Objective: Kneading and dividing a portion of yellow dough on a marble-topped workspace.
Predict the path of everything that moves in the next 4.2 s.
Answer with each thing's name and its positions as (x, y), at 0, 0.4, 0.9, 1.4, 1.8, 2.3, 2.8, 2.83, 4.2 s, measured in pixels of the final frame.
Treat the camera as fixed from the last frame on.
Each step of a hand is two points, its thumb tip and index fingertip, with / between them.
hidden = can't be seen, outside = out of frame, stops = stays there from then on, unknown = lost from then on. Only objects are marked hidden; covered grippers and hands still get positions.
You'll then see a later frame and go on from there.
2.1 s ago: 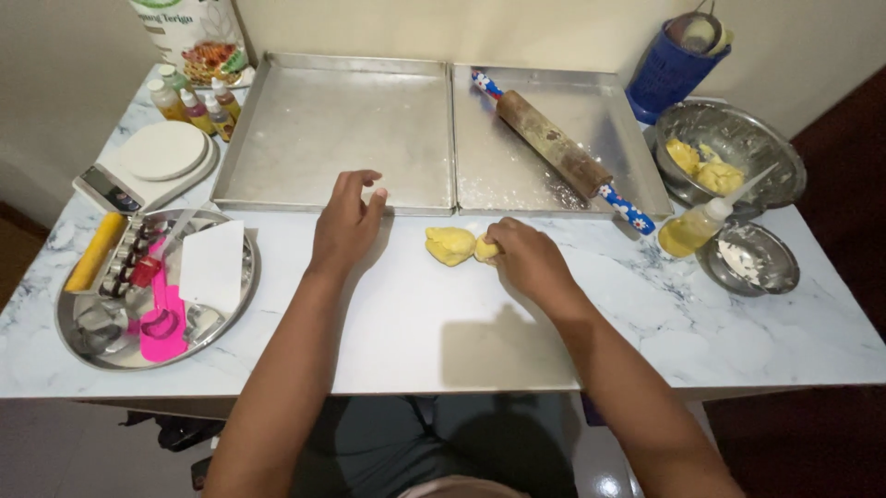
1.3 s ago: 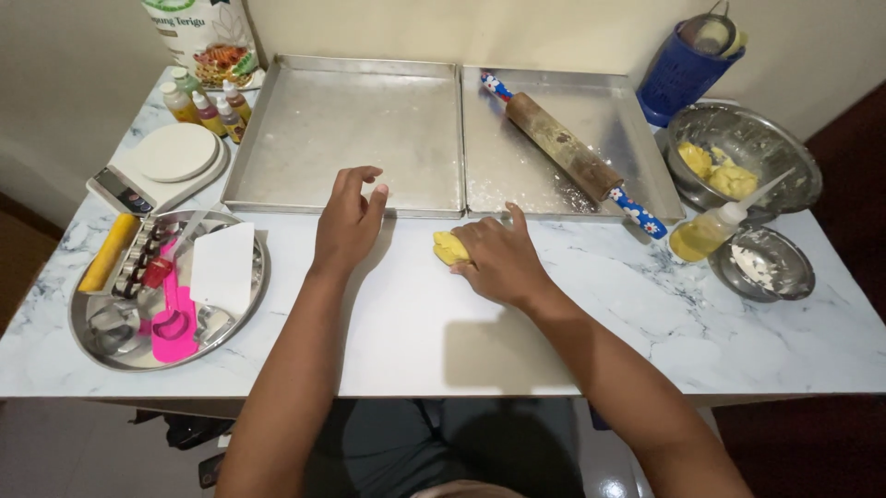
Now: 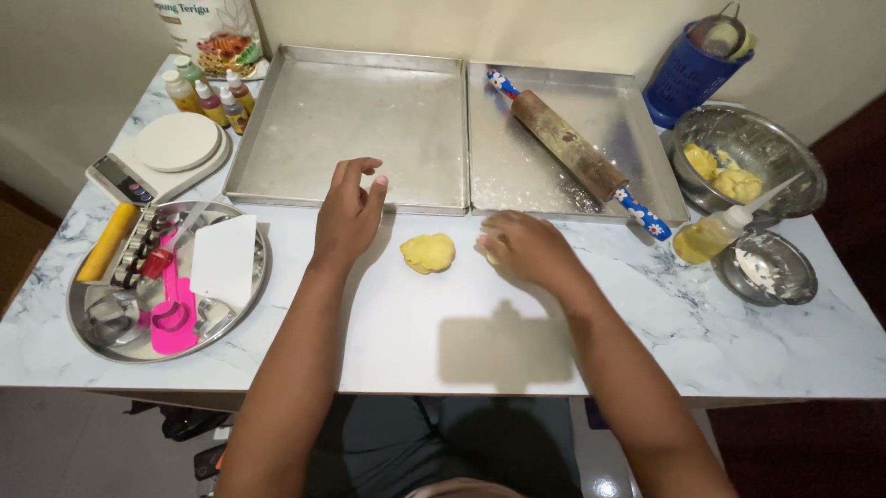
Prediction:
yellow dough piece: (491, 253) (506, 254) (506, 270) (512, 210) (480, 226) (481, 230) (510, 227) (511, 222) (487, 229)
left hand: (384, 180)/(379, 166) (383, 181)/(378, 166) (382, 181)/(377, 166) (387, 182)/(381, 167) (385, 180)/(380, 166) (385, 180)/(380, 165) (386, 181)/(381, 167) (388, 181)/(382, 167) (409, 172)/(404, 156)
right hand: (479, 242)/(487, 225) (501, 270)/(499, 239) (509, 312)/(495, 247) (505, 235)/(508, 190) (484, 236)/(476, 213) (488, 239)/(476, 218) (508, 249)/(504, 212) (509, 245)/(507, 209) (496, 232)/(482, 218)

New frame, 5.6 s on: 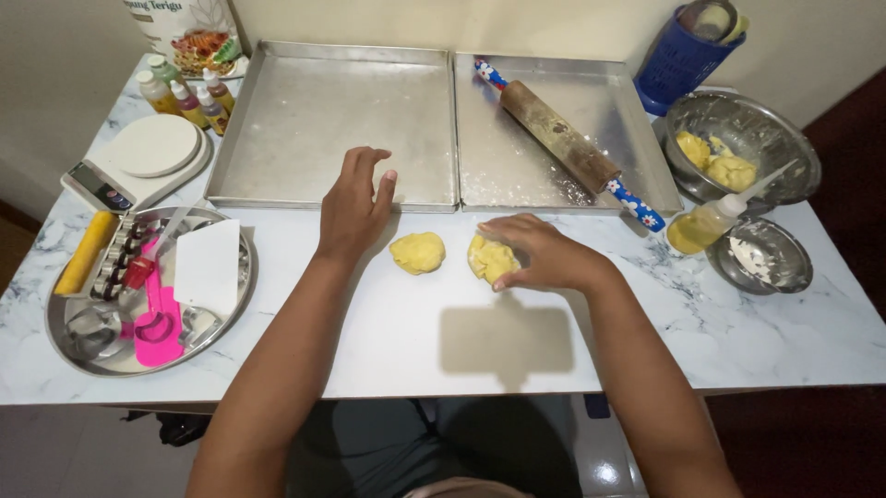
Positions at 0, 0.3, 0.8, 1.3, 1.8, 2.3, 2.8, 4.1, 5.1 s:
yellow dough piece: (491, 259) (493, 265) (498, 240) (487, 261) (491, 267) (485, 275) (482, 276) (489, 259) (483, 265)
right hand: (499, 294)/(480, 227) (493, 303)/(474, 229) (497, 259)/(491, 221) (494, 271)/(490, 249) (502, 278)/(484, 244) (495, 292)/(482, 266) (500, 294)/(470, 268) (493, 277)/(481, 249) (499, 270)/(481, 251)

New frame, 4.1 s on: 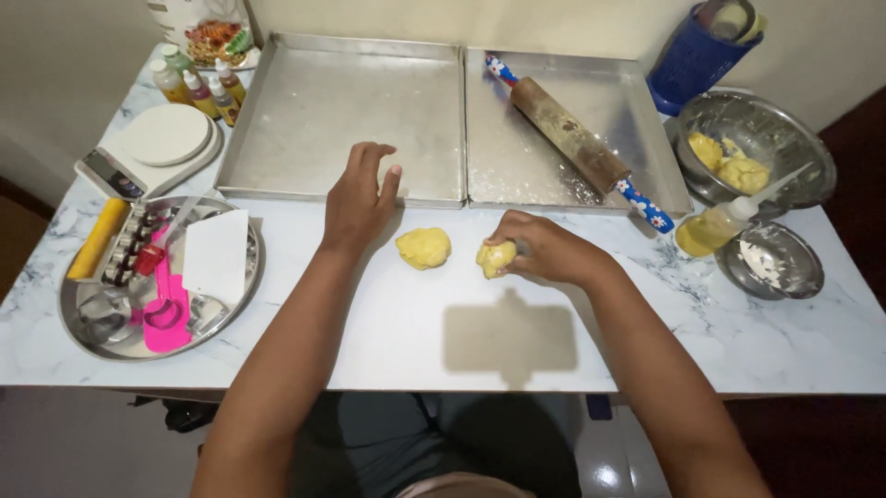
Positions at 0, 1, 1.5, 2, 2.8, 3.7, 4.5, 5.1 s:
yellow dough piece: (496, 257) (490, 263) (480, 260) (482, 257) (503, 252) (478, 233) (475, 250) (470, 250)
right hand: (499, 276)/(488, 247) (505, 268)/(488, 249) (492, 255)/(481, 250) (490, 257)/(484, 244) (503, 278)/(496, 238) (473, 258)/(470, 216) (482, 262)/(468, 235) (480, 255)/(470, 239)

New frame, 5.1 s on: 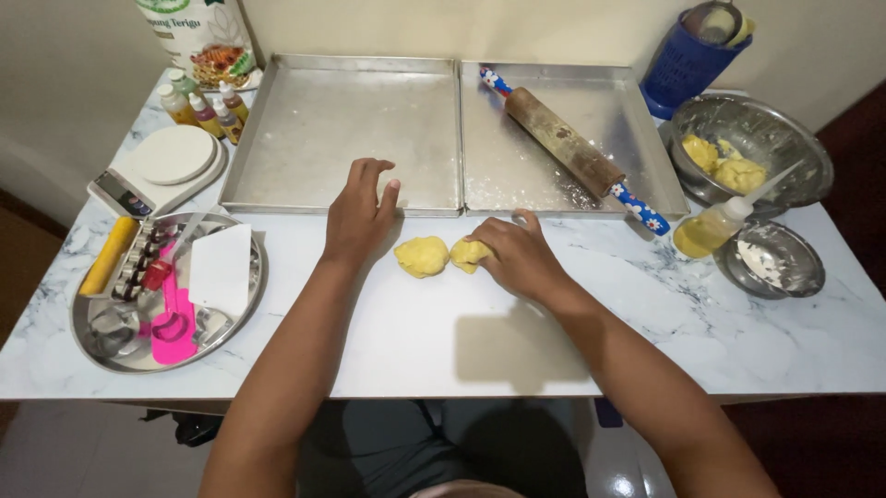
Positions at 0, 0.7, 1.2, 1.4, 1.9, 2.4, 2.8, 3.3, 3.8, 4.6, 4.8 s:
yellow dough piece: (469, 255) (486, 272) (497, 271) (523, 233) (517, 250) (507, 236) (502, 251) (505, 277) (489, 239) (490, 247) (485, 247)
right hand: (479, 259)/(468, 244) (498, 278)/(481, 234) (500, 302)/(485, 250) (519, 265)/(516, 213) (519, 281)/(506, 237) (505, 262)/(497, 219) (508, 255)/(509, 236) (506, 302)/(484, 252) (483, 266)/(485, 219) (502, 254)/(482, 235) (495, 251)/(481, 235)

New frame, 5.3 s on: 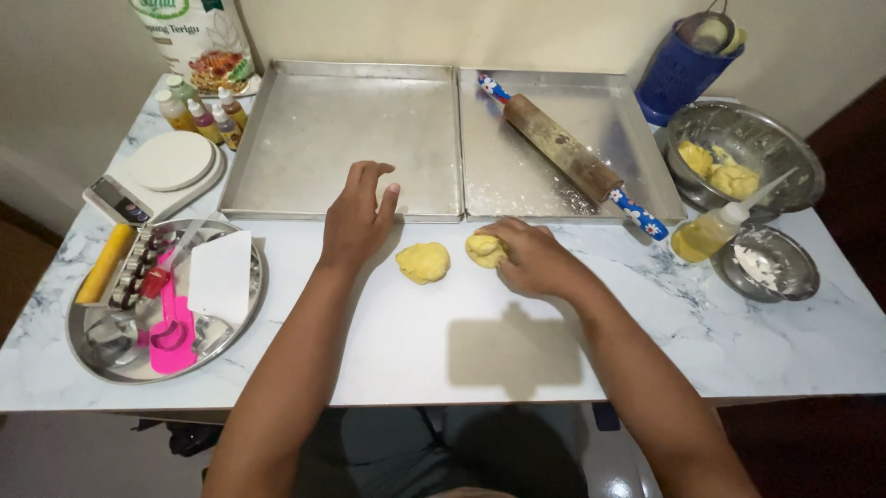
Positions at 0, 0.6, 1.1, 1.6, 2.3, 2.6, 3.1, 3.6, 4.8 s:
yellow dough piece: (424, 263) (424, 263) (424, 263) (424, 263) (420, 264) (422, 265) (481, 268) (478, 269) (489, 279)
yellow dough piece: (485, 249) (499, 258) (504, 254) (569, 229) (571, 244) stops
right hand: (504, 261)/(480, 234) (494, 278)/(493, 231) (495, 275)/(496, 246) (562, 249)/(564, 212) (423, 266)/(417, 234) (429, 282)/(395, 247) (490, 282)/(475, 256) (478, 269)/(469, 259) (497, 299)/(470, 269)

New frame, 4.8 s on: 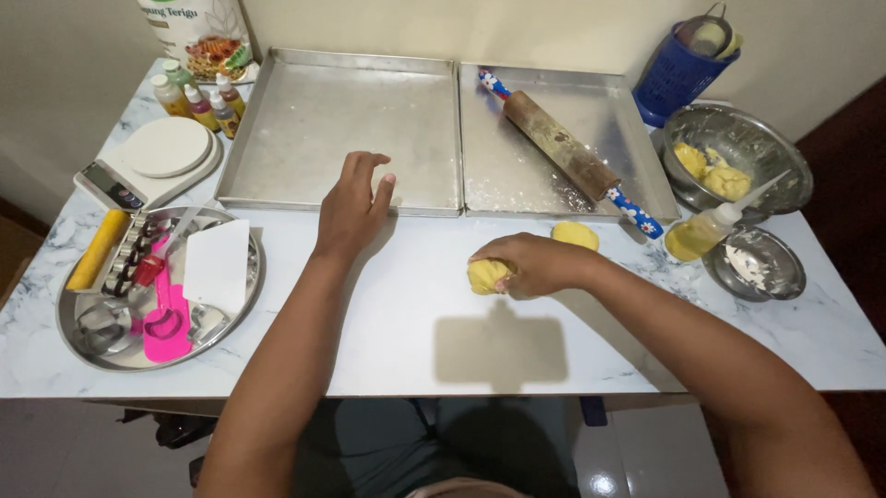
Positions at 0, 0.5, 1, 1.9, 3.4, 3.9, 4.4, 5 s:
yellow dough piece: (487, 274) (478, 276) (467, 265) (477, 232) (467, 242) (470, 244) (467, 248) (458, 252)
right hand: (495, 294)/(468, 264) (494, 277)/(473, 271) (480, 257)/(462, 254) (474, 239)/(469, 211) (483, 238)/(456, 237) (490, 252)/(456, 221) (483, 263)/(451, 245) (458, 273)/(434, 238)

